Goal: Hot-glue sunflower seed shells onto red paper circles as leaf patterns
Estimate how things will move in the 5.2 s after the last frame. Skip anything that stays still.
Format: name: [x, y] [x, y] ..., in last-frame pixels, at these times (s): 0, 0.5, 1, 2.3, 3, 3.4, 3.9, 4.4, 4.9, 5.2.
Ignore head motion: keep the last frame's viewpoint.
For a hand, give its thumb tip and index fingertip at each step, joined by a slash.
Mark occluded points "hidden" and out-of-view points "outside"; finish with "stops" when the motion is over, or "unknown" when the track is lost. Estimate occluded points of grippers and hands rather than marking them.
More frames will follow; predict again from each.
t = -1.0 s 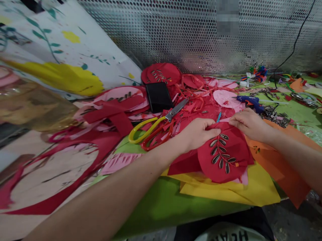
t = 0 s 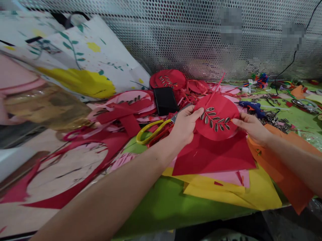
red paper circle with seed-shell leaf pattern: [216, 118] [221, 109] [217, 111] [220, 115] [219, 115] [214, 109] [212, 107] [222, 112] [222, 114] [221, 110]
left hand: [207, 109]/[203, 111] [220, 120]/[219, 115] [220, 120]/[218, 112] [223, 126]/[224, 119] [222, 124]/[221, 117] [215, 118]/[214, 111] [214, 116]/[211, 107] [222, 122]/[221, 117] [220, 119]/[218, 114] [220, 117]/[219, 114]
right hand: [232, 120]/[231, 120] [234, 118]/[234, 115] [238, 115]/[242, 102] [234, 123]/[231, 125] [240, 116]/[238, 119] [247, 109]/[247, 111] [238, 115]/[239, 116] [233, 121]/[230, 119] [232, 123]/[230, 121] [231, 128]/[228, 121]

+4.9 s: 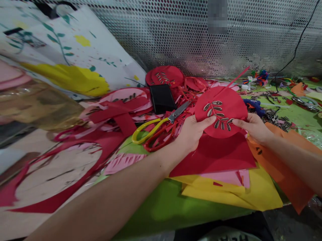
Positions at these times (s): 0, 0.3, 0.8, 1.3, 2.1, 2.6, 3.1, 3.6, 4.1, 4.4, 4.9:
red paper circle with seed-shell leaf pattern: [221, 112] [221, 108] [225, 116] [226, 116] [235, 101] [244, 96] [245, 96] [248, 94] [244, 95] [240, 98] [242, 99]
scissors with yellow and red handles: [161, 125] [161, 125] [161, 125] [161, 125] [161, 125] [166, 123] [163, 112] [176, 114] [192, 117] [194, 117] [195, 116]
left hand: [219, 117]/[217, 112] [219, 115]/[218, 112] [214, 112]/[210, 111] [214, 113]/[210, 116] [223, 115]/[222, 115] [161, 133]/[168, 120] [162, 117]/[161, 103] unknown
right hand: [232, 122]/[229, 120] [230, 127]/[227, 119] [235, 121]/[234, 117] [236, 120]/[236, 117] [236, 116]/[234, 111] [241, 108]/[239, 104] [243, 107]/[241, 104] [244, 104]/[242, 106] [241, 109]/[237, 109] [237, 115]/[232, 114] [235, 118]/[228, 121]

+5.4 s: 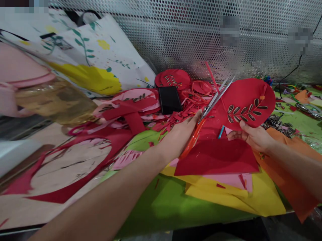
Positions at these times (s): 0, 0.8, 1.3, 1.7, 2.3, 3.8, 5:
red paper circle with seed-shell leaf pattern: [248, 104] [243, 104] [244, 104] [241, 105] [223, 116] [220, 119] [221, 115]
scissors with yellow and red handles: [202, 118] [186, 114] [177, 117] [180, 115] [170, 123] stops
left hand: [191, 132]/[201, 112] [181, 119]/[186, 108] [176, 123]/[176, 117] [188, 115]/[185, 110] [210, 126]/[204, 132] [203, 117]/[198, 120] [210, 128]/[206, 130]
right hand: [240, 122]/[233, 125] [242, 116]/[238, 116] [244, 114]/[242, 115] [242, 117]/[238, 119] [243, 118]/[237, 119] [234, 128]/[234, 126] [233, 131]/[232, 126]

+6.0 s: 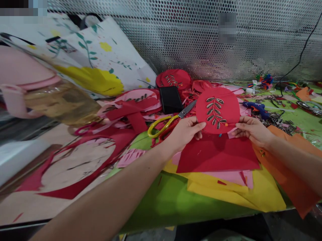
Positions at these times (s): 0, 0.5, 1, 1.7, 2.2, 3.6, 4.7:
red paper circle with seed-shell leaf pattern: [217, 110] [213, 106] [140, 82] [154, 72] [176, 73] stops
thin blue pen-like tool: [220, 135] [220, 135] [220, 135] [220, 135] [220, 135] [215, 116] [214, 117]
left hand: [209, 125]/[205, 128] [205, 121]/[201, 124] [148, 98]/[143, 101] [155, 86]/[149, 87] [181, 94]/[183, 91] [208, 115]/[212, 114] [208, 123]/[211, 117]
right hand: [234, 126]/[235, 124] [236, 125]/[236, 122] [235, 126]/[236, 124] [235, 126]/[235, 125] [235, 128]/[232, 126] [235, 132]/[232, 132] [240, 125]/[235, 127]

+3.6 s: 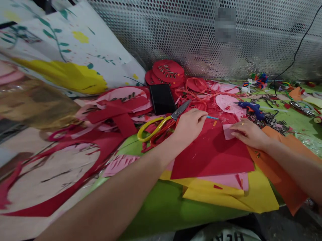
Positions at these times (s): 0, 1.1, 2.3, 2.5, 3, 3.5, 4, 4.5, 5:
thin blue pen-like tool: [211, 118] [210, 119] [209, 121] [210, 118] [186, 106] [195, 104] stops
plain red paper circle: [196, 84] [196, 84] [196, 84] [196, 84] [196, 84] [196, 84] [196, 84] [197, 84] [190, 69]
left hand: [204, 116]/[208, 116] [204, 124]/[206, 118] [203, 124]/[205, 118] [201, 122]/[204, 117] [176, 100]/[180, 99] [186, 90]/[187, 90] [188, 88]/[190, 88] [187, 93]/[193, 94] [185, 60]/[184, 65]
right hand: [232, 133]/[228, 133] [236, 127]/[231, 128] [234, 127]/[230, 129] [235, 127]/[231, 128] [236, 128]/[233, 130] [234, 130]/[230, 129] stops

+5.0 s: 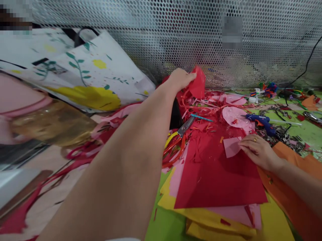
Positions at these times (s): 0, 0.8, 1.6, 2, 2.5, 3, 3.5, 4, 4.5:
small pink paper piece: [232, 147] [232, 147] [232, 147] [232, 147] [232, 147] [232, 147] [232, 147] [235, 142] [207, 115]
plain red paper circle: [197, 83] [197, 79] [192, 74] [203, 81] [221, 133] [230, 153] [243, 185] [239, 179] [237, 164]
left hand: [193, 75]/[191, 78] [196, 73]/[203, 68] [181, 67]/[184, 68] [189, 83]/[193, 78] [203, 131]/[207, 128] [207, 160]/[213, 154] [223, 143]/[227, 135] [233, 147]/[229, 140] [204, 111]/[203, 112]
right hand: [242, 147]/[237, 147] [241, 148]/[237, 148] [242, 147]/[237, 146] [240, 149]/[235, 145] [244, 141]/[237, 129] [242, 144]/[234, 139] [254, 162]/[243, 157] [253, 157]/[239, 156] [247, 148]/[237, 144]

